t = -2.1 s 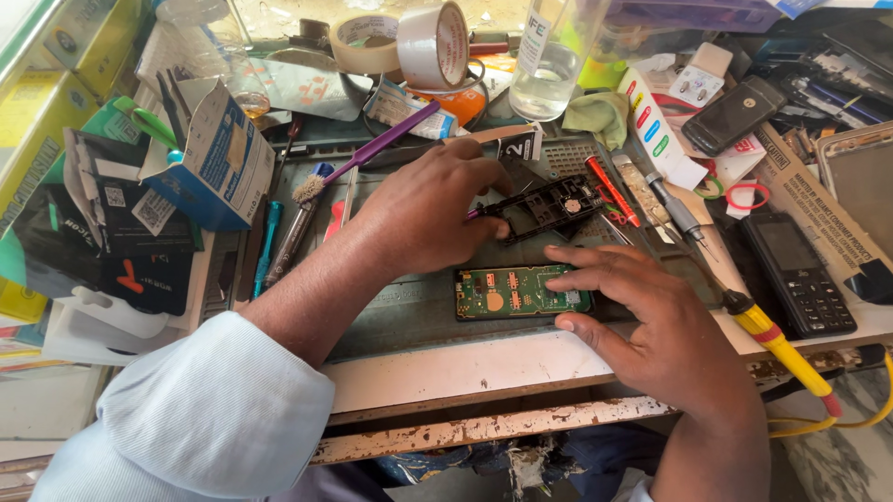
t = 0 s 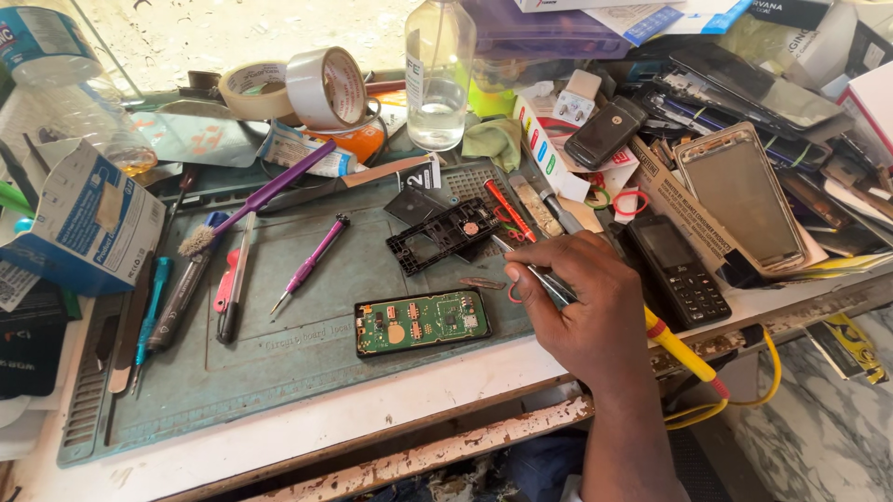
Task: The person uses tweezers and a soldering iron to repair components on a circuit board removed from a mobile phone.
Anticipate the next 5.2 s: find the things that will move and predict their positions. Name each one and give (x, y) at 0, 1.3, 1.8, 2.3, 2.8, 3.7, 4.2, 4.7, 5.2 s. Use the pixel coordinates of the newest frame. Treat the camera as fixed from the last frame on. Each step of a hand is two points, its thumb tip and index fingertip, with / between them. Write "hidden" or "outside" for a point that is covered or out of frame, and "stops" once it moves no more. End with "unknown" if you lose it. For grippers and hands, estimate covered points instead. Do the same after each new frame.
silver metal tweezers: (537, 273) (497, 264) (509, 254) (509, 263) (546, 244) (488, 294) (482, 304) (476, 316) (477, 325)
left hand: outside (360, 324)/(363, 272) (371, 344)/(380, 288) (366, 356)/(382, 286) (371, 352)/(382, 281) (376, 306)/(359, 286) (380, 298)/(363, 280) stops
right hand: (511, 271)/(516, 256) (498, 281)/(504, 251) (512, 266)/(511, 228) (513, 284)/(517, 244) (537, 246)/(538, 235) (451, 287)/(457, 265) (440, 309)/(438, 280) (430, 318)/(427, 295) (432, 323)/(427, 302)

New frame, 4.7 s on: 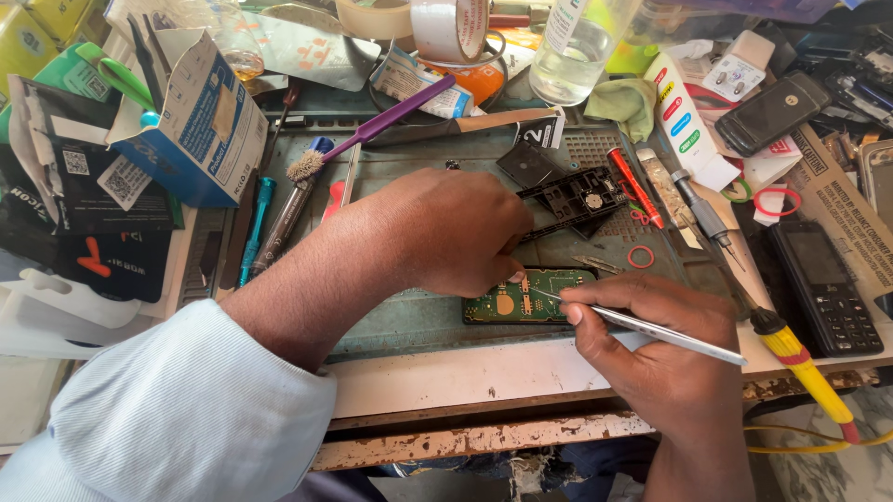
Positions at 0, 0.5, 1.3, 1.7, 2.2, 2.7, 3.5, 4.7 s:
silver metal tweezers: (639, 325) (637, 335) (644, 335) (616, 340) (616, 341) (607, 341) (610, 346) (606, 350)
left hand: (512, 277)/(498, 250) (511, 282)/(498, 255) (513, 278)/(496, 259) (496, 280)/(485, 264) (491, 277)/(483, 265) (493, 278)/(482, 268) stops
right hand: (574, 313)/(574, 287) (573, 319)/(572, 294) (575, 320)/(576, 295) (558, 328)/(562, 300) (557, 332)/(555, 305) (556, 330)/(555, 303) (556, 332)/(558, 309) (551, 335)/(569, 317)

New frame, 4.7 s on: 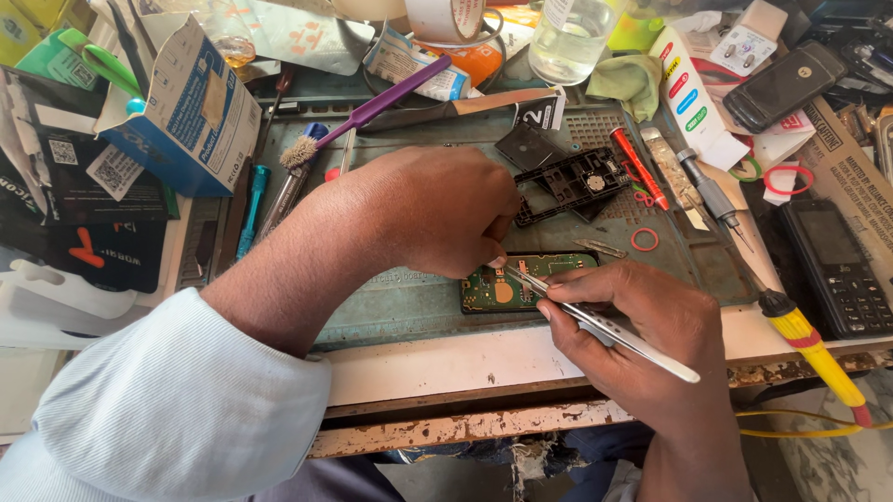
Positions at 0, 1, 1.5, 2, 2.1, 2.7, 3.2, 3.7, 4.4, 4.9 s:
silver metal tweezers: (603, 323) (605, 337) stops
right hand: (546, 310)/(565, 291) (540, 329)/(557, 309) (541, 328)/(555, 312) (540, 331)/(549, 310) (540, 330)/(549, 309) (541, 330)/(551, 310) (545, 320)/(555, 304) stops

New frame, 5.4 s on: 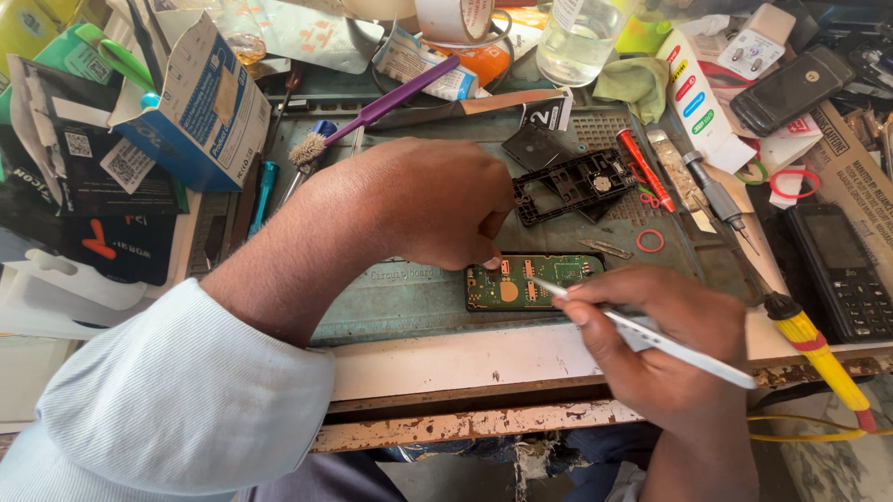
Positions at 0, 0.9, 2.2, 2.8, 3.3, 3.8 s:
silver metal tweezers: (643, 332) (612, 338) (677, 281) (663, 287) stops
yellow soldering iron: (802, 333) (802, 333) hidden (817, 344) outside hidden
left hand: (485, 259)/(464, 244) (473, 241)/(465, 240) stops
right hand: (571, 304)/(581, 293) (548, 312)/(558, 300) (637, 344)/(671, 240) (771, 367)/(812, 328) (850, 316)/(856, 310) unknown

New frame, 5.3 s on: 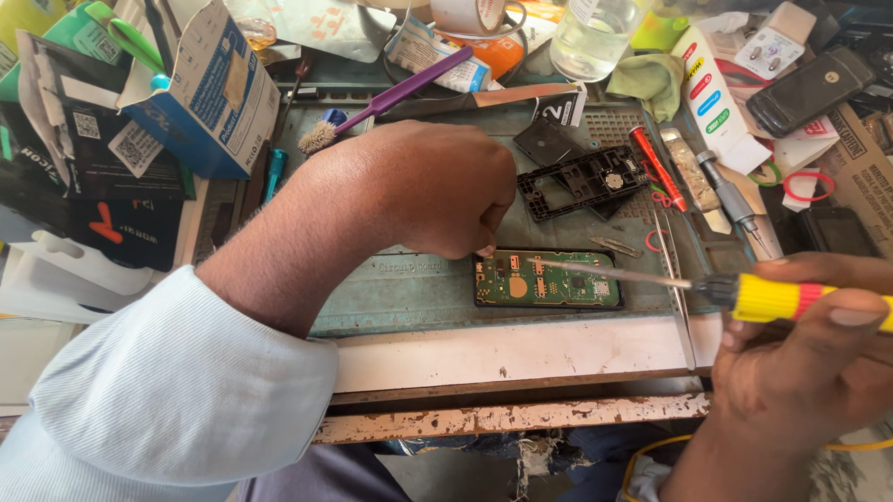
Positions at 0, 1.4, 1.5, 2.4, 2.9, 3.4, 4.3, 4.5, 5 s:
yellow soldering iron: (781, 298) (693, 298) (694, 301) (669, 321) (738, 308) (691, 307) (693, 314) stops
left hand: (466, 229)/(459, 235) (467, 261)/(468, 247) (469, 262)/(470, 247) (465, 244)/(461, 242) (457, 231)/(464, 242) (458, 245)/(445, 248) (456, 265)/(467, 253) stops
right hand: (857, 317)/(783, 300) (725, 294)/(685, 279) (722, 292)/(686, 283) (666, 347)/(660, 290) (775, 322)/(727, 297) (714, 309)/(677, 284) (717, 309)/(681, 283) stops

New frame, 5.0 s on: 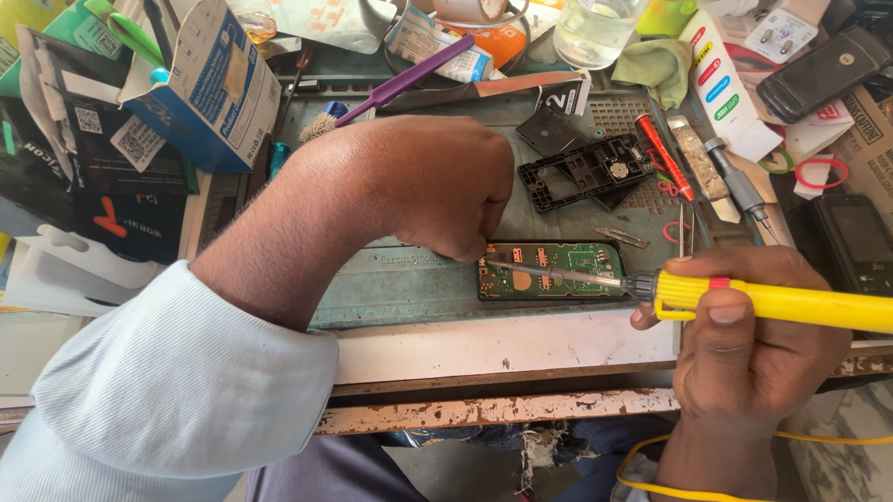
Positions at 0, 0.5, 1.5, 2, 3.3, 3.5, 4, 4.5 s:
yellow soldering iron: (702, 296) (694, 298) (697, 302) (695, 308) (688, 313) stops
right hand: (725, 289)/(682, 270) (715, 301)/(678, 270) (721, 305)/(682, 278) (719, 310)/(680, 281) (700, 321)/(672, 290) (702, 319)/(675, 291) (709, 317)/(675, 284) (702, 321)/(677, 288)

